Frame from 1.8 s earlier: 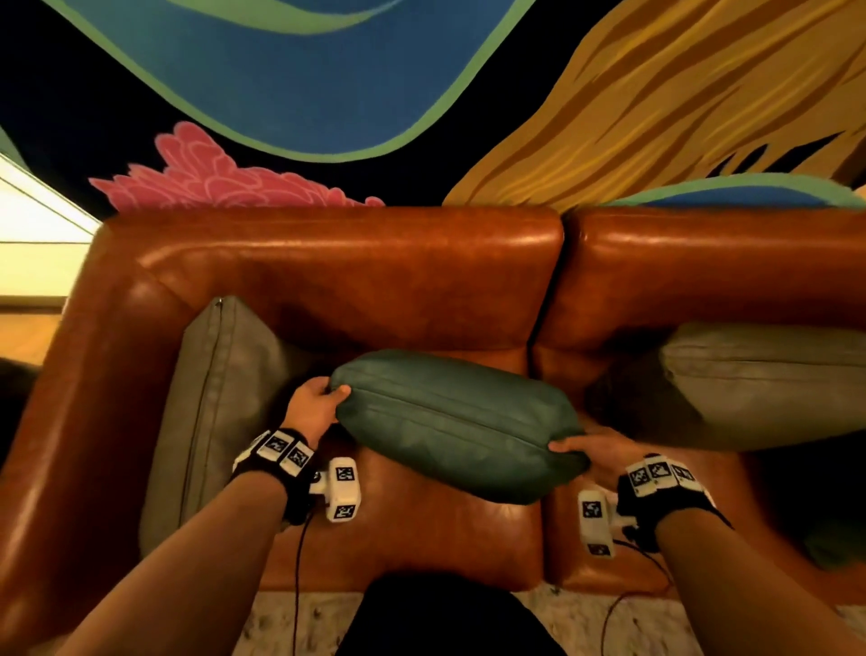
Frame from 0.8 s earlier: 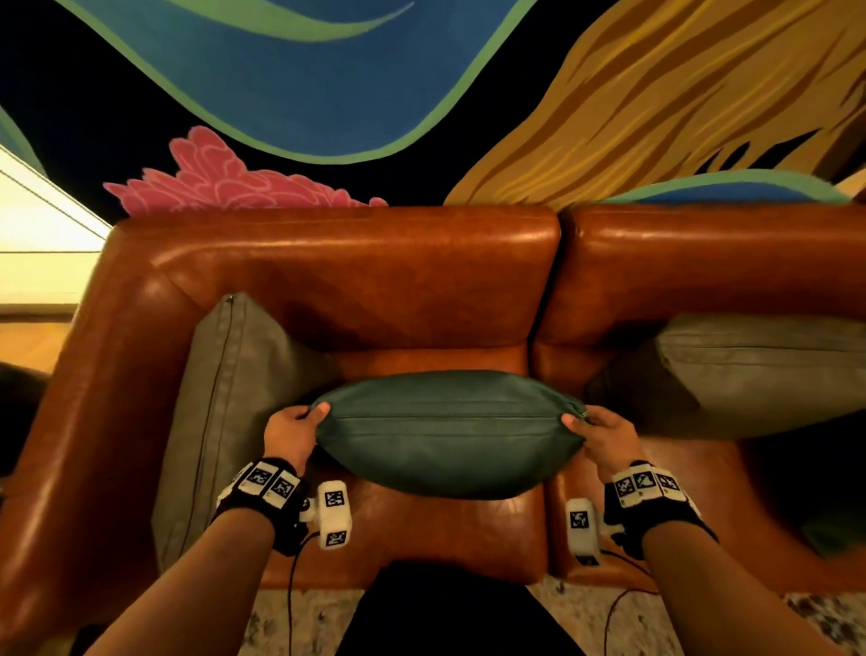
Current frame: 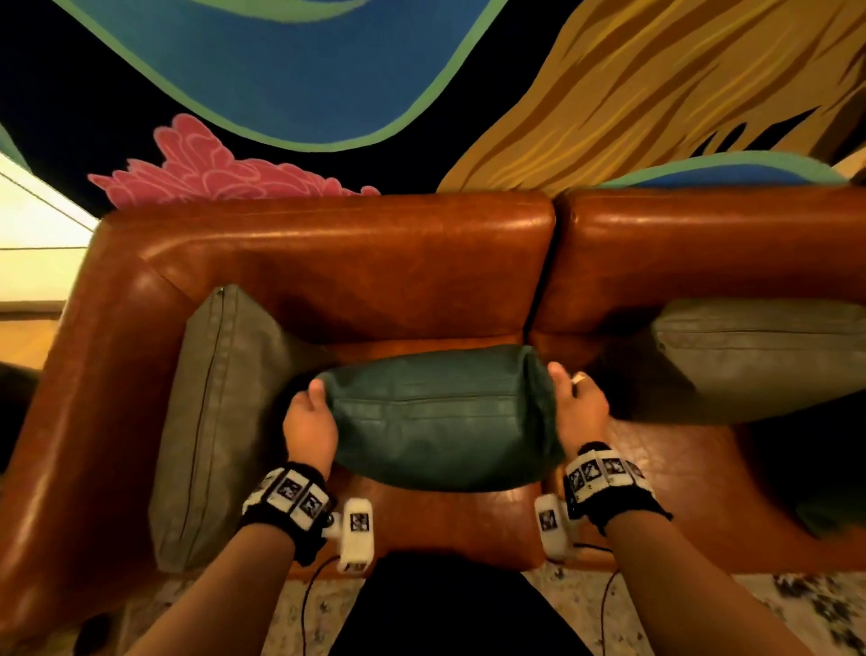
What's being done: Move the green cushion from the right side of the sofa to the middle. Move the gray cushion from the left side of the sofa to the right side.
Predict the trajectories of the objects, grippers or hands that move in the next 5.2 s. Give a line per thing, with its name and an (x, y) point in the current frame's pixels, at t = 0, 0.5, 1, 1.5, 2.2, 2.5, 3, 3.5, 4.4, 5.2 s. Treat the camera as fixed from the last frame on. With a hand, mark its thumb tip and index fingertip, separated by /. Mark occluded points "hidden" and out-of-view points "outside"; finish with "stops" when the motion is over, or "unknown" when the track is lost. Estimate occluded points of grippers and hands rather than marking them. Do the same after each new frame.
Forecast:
green cushion: (441, 417) (458, 419) (472, 427) (451, 420) (467, 410) (505, 417) (477, 408) (467, 413) (444, 411) (454, 400)
left hand: (318, 382)/(326, 399) (321, 403)/(323, 416) (358, 436)/(353, 430) (340, 413)/(339, 416) (320, 410)/(322, 413) (377, 396)/(395, 434) (371, 389)/(373, 401) (385, 398)/(371, 390) (328, 373)/(328, 389) (363, 376)/(350, 395)
right hand: (551, 367)/(556, 396) (602, 398)/(604, 414) (357, 453)/(353, 413) (549, 408)/(580, 395) (593, 363)/(599, 368) (365, 441)/(369, 423) (569, 397)/(579, 380) (559, 396)/(571, 400) (552, 392)/(568, 405) (512, 383)/(541, 358)

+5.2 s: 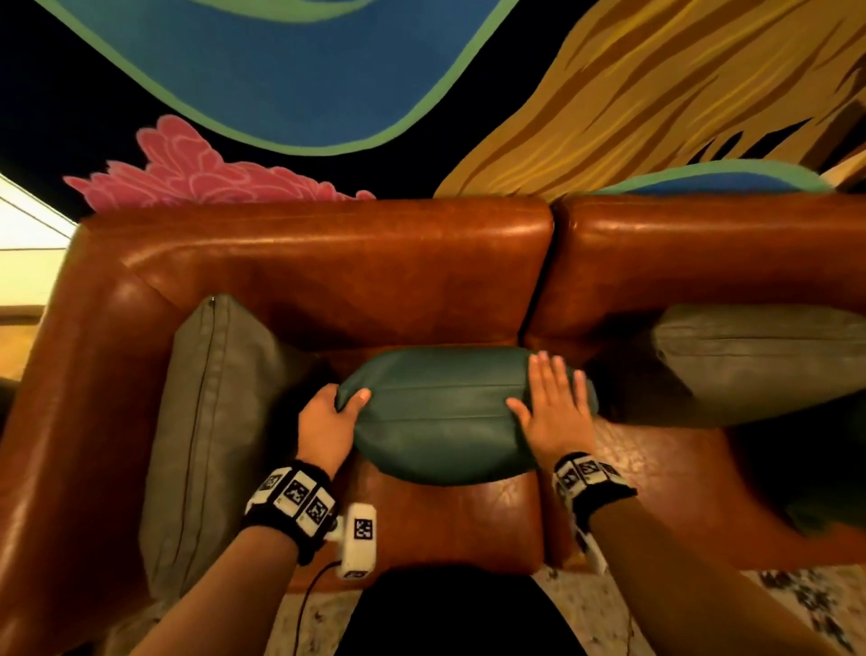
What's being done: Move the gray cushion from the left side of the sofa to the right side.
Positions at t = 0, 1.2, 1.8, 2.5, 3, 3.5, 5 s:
green cushion: (457, 413) (442, 414) (438, 399) (487, 410) (479, 422) (413, 401) (456, 404)
left hand: (364, 389)/(351, 410) (324, 368)/(312, 404) (519, 373)/(488, 396) (389, 375)/(374, 396) (340, 334)/(346, 368) (543, 404)/(520, 398) (380, 365)/(376, 383)
right hand: (515, 394)/(542, 367) (568, 373)/(573, 405) (585, 417)/(607, 404) (602, 401)/(604, 417) (635, 407)/(617, 449) (504, 461)/(532, 400) (545, 398)/(549, 413)

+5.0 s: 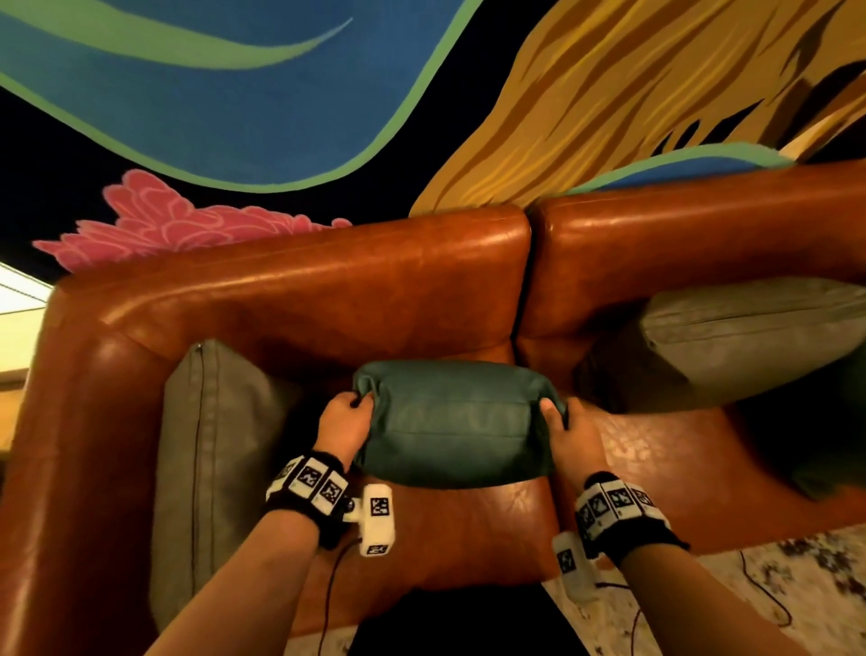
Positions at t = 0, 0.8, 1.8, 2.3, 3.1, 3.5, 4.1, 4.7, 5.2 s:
green cushion: (457, 422) (447, 420) (464, 464) (461, 444) (466, 441) (475, 447) (448, 452) (519, 427) (495, 460)
left hand: (376, 392)/(375, 410) (347, 388)/(357, 388) (363, 426)/(358, 433) (342, 410)/(344, 415) (343, 410)/(346, 426) (350, 434)/(352, 438) (340, 438)/(342, 451) (360, 509)/(363, 503) (465, 465)/(440, 436)
right hand: (545, 404)/(550, 418) (529, 414)/(539, 423) (581, 425)/(584, 435) (575, 415)/(573, 431) (588, 394)/(593, 420) (354, 460)/(354, 418) (568, 403)/(586, 417) (405, 505)/(427, 502) (576, 503)/(573, 485)

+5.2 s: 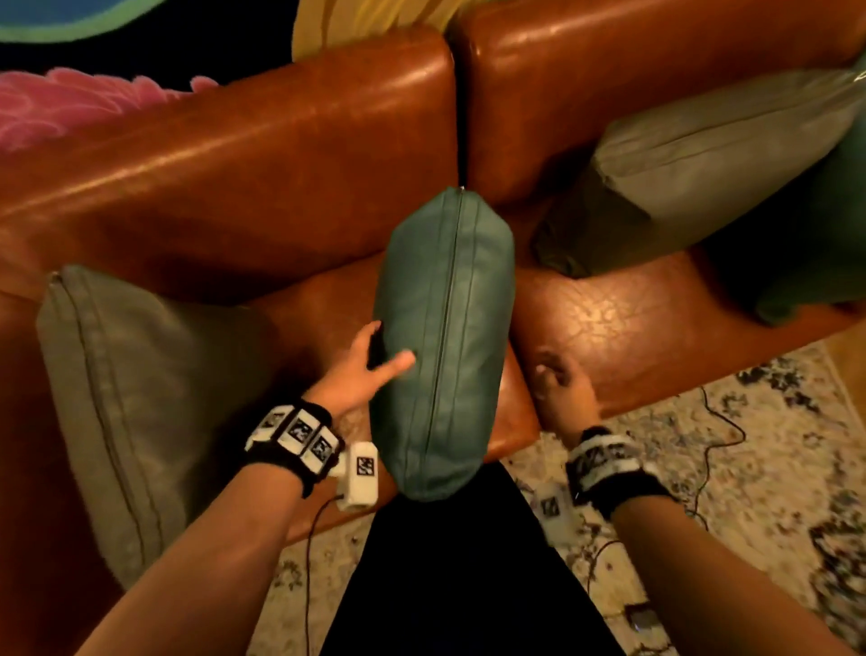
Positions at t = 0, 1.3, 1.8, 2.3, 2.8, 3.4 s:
green cushion: (445, 342) (363, 303) (312, 253) (316, 274) stops
left hand: (410, 352)/(383, 329) (205, 344)/(213, 343) (140, 273)/(149, 268) (182, 302)/(180, 303) (153, 287)/(155, 299) (165, 289)/(152, 303)
right hand: (536, 370)/(532, 353) (476, 230)/(490, 234) (431, 162)/(440, 164) (441, 212)/(450, 211) (434, 191)/(445, 192) (447, 194)/(462, 196)

